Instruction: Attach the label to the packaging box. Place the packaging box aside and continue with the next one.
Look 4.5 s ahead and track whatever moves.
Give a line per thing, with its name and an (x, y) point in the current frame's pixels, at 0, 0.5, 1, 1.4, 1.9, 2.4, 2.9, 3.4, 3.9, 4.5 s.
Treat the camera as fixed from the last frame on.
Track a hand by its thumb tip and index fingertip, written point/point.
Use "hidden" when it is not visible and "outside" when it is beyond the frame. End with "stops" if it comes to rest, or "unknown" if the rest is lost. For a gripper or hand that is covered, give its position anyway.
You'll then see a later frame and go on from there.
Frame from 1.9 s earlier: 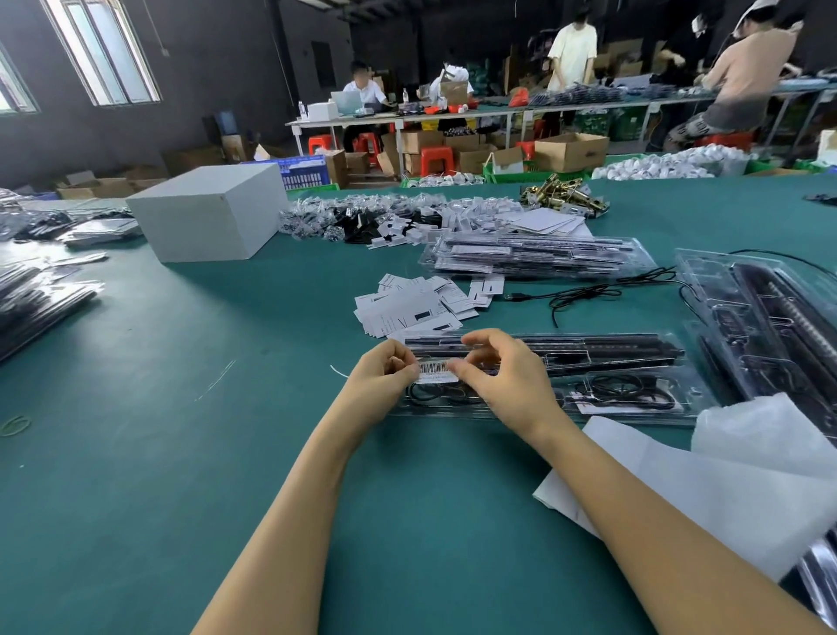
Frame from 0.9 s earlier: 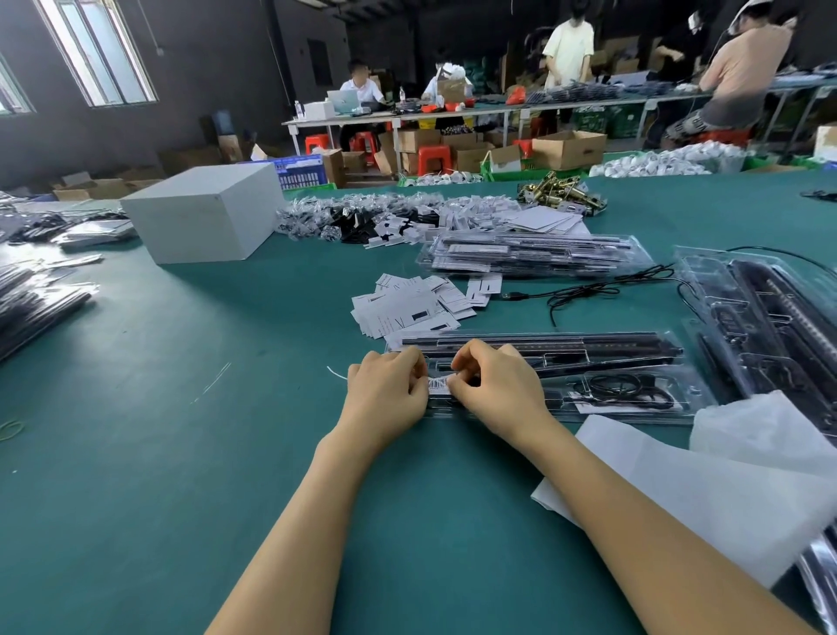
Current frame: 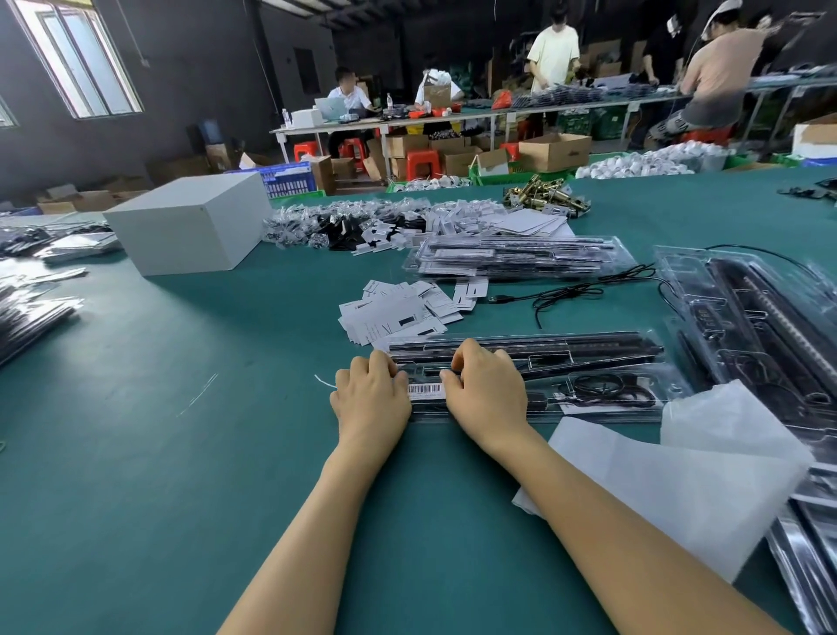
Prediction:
white barcode label: (426, 391) (425, 390) (430, 364) (430, 348) hidden hidden hidden hidden hidden hidden
clear plastic package with black parts: (531, 376) (541, 372) (522, 364) (524, 347) (575, 221) (718, 248) (558, 223) (531, 235) (563, 232) (563, 232)
white backing paper sheet: (680, 478) (680, 478) (680, 478) (680, 478) (643, 463) (620, 439) (588, 424) (584, 425) (579, 421) (596, 432)
left hand: (395, 368)/(386, 371) (356, 388)/(365, 365) (377, 363)/(375, 354) (368, 342)/(375, 341) (574, 438)/(585, 410) (573, 457)/(577, 423) (541, 432)/(549, 404) (539, 430)/(547, 404) (538, 432)/(546, 404) (535, 432)/(530, 408)
right hand: (447, 361)/(457, 364) (467, 355)/(467, 356) (518, 302)/(509, 315) (475, 408)/(465, 328) (561, 247)/(565, 226) (717, 240)/(696, 245) (560, 236)/(557, 244) (548, 251)/(542, 263) (534, 272)/(520, 276) (549, 381)/(537, 390)

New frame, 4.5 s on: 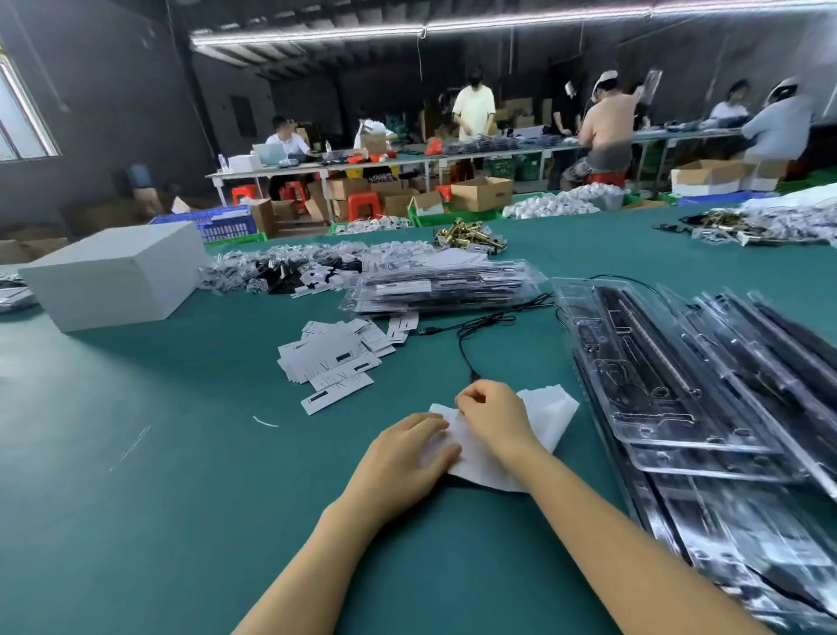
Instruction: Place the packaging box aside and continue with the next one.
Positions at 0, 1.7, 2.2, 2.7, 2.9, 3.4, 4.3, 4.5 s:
white backing paper sheet: (504, 439) hidden hidden (498, 455) (496, 459) (488, 456) (518, 478) (494, 460)
clear plastic package with black parts: (641, 356) hidden (628, 366) (507, 332) (431, 351) (378, 355) (347, 272) (382, 312)
black USB cable: hidden hidden hidden hidden hidden (337, 372) (239, 425) (238, 453)

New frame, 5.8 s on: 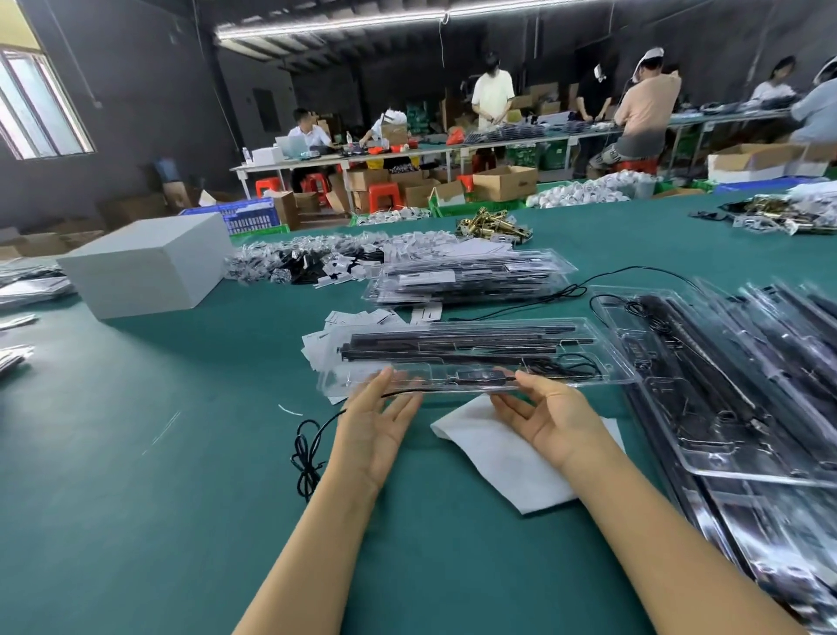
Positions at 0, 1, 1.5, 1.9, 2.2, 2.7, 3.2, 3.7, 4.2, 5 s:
clear plastic package with black parts: (471, 356) (452, 367) (461, 364) (459, 359) (464, 354) (473, 363) stops
black USB cable: (307, 456) (296, 452) (301, 442) (291, 412) (287, 391) (286, 386) (354, 428) (439, 402) (442, 367) (446, 366)
left hand: (394, 373)/(392, 371) (363, 380)/(355, 376) (373, 367)/(364, 369) (387, 393)/(387, 386) (352, 373)/(359, 384) (239, 372)/(269, 364) (451, 404)/(435, 425) (429, 383)/(431, 384) (439, 384)/(429, 357) (440, 377)/(441, 380)
right hand: (508, 379)/(501, 380) (523, 367)/(531, 379) (454, 410)/(452, 378) (456, 389)/(454, 373) (461, 382)/(458, 364) (457, 397)/(452, 374) (488, 384)/(492, 356) (456, 371)/(465, 403) (501, 332)/(494, 368) (470, 355)/(465, 363)

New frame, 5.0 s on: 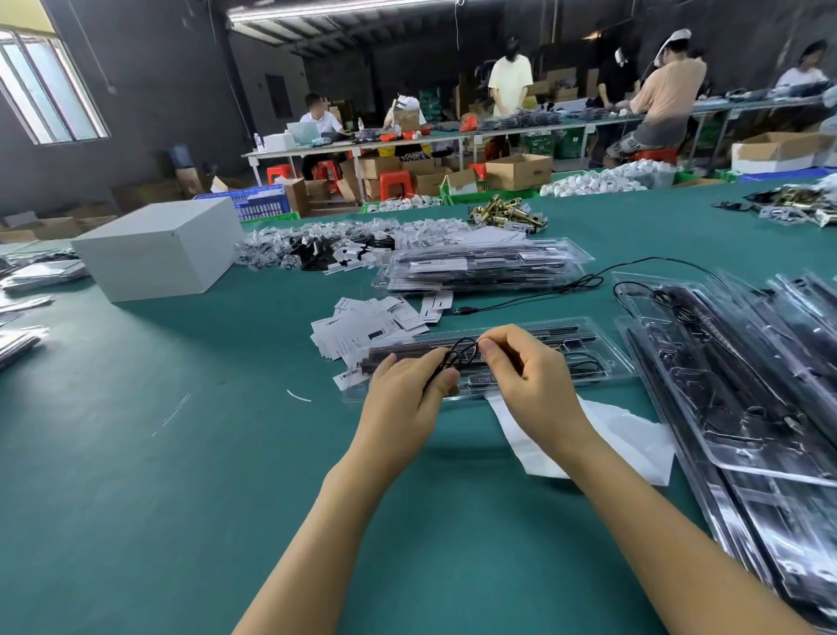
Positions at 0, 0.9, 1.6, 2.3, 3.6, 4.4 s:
black USB cable: (458, 355) (409, 383) (420, 375) (415, 372) (383, 374) (391, 369)
left hand: (451, 366)/(451, 369) (404, 343)/(417, 347) (416, 353)/(429, 351) (397, 356)/(414, 353) (379, 349)/(395, 352) (393, 348)/(413, 346)
right hand: (482, 344)/(477, 352) (460, 345)/(446, 341) (434, 377)/(424, 356) (432, 392)/(414, 362) (421, 404)/(418, 393) (433, 385)/(435, 382)

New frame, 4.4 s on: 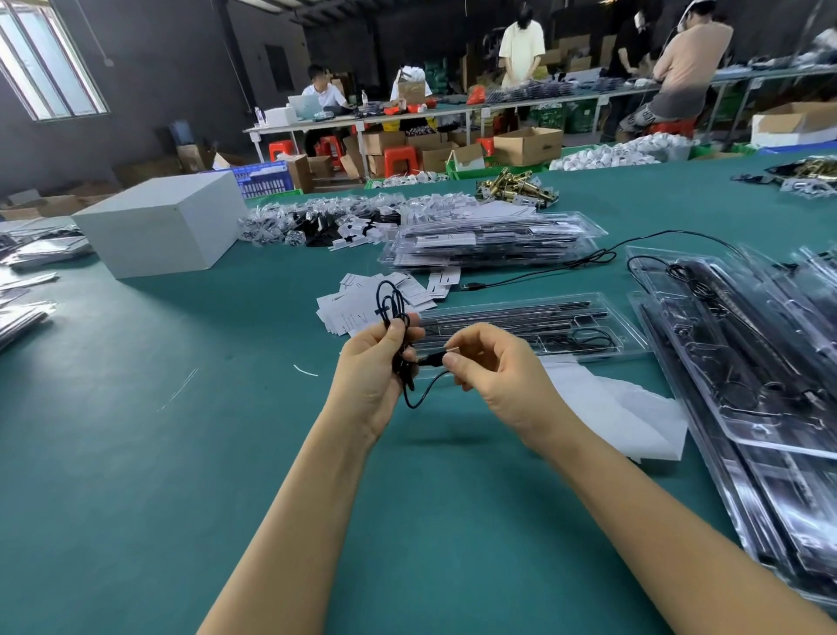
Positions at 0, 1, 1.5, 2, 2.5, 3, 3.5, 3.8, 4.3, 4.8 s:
black USB cable: (399, 343) (436, 365) (403, 328) (391, 346) (414, 389) (421, 392) (439, 375) (417, 380) (414, 392) (423, 366)
left hand: (400, 322)/(421, 320) (443, 351)/(464, 362) (403, 308)/(425, 293) (392, 330)/(409, 325) (419, 367)/(424, 389) (416, 384)/(428, 405) (422, 373)/(430, 385) (414, 358)/(417, 370) (413, 374)/(413, 373) (374, 407)/(391, 375)
right hand: (442, 358)/(444, 356) (448, 358)/(446, 343) (433, 357)/(409, 375) (430, 395)/(432, 396) (430, 393)/(438, 387) (432, 388)/(453, 381) (431, 379)/(434, 362) (437, 376)/(433, 363) (440, 396)/(430, 385) (443, 379)/(443, 366)

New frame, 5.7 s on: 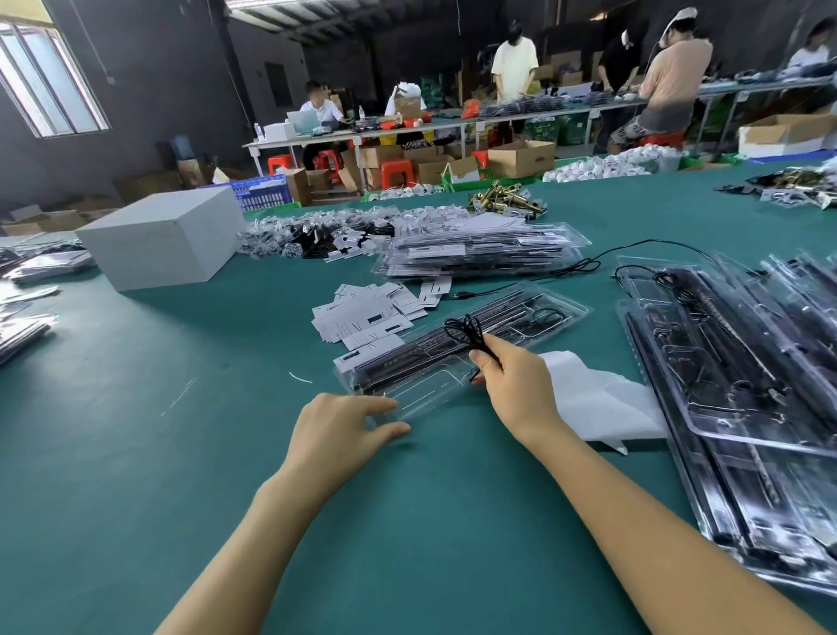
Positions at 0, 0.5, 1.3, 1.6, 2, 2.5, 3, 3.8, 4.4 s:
clear plastic package with black parts: (460, 346) (492, 335) stops
black USB cable: (471, 336) (522, 325) (527, 328) (527, 328) (525, 327) (524, 326) (523, 326) (487, 345) (468, 377)
left hand: (406, 413)/(398, 396) (463, 394)/(446, 417) (451, 393)/(447, 396) (436, 390)/(472, 389) (461, 411)/(469, 397) (453, 414)/(440, 406) (425, 387)/(433, 385) (412, 343)/(415, 362) (422, 353)/(421, 370)
right hand: (475, 348)/(469, 344) (526, 334)/(522, 328) (529, 338)/(523, 337) (529, 338)/(521, 342) (528, 337)/(524, 337) (528, 336)/(526, 339) (526, 335)/(523, 335) (501, 353)/(498, 338) (484, 369)/(480, 365)

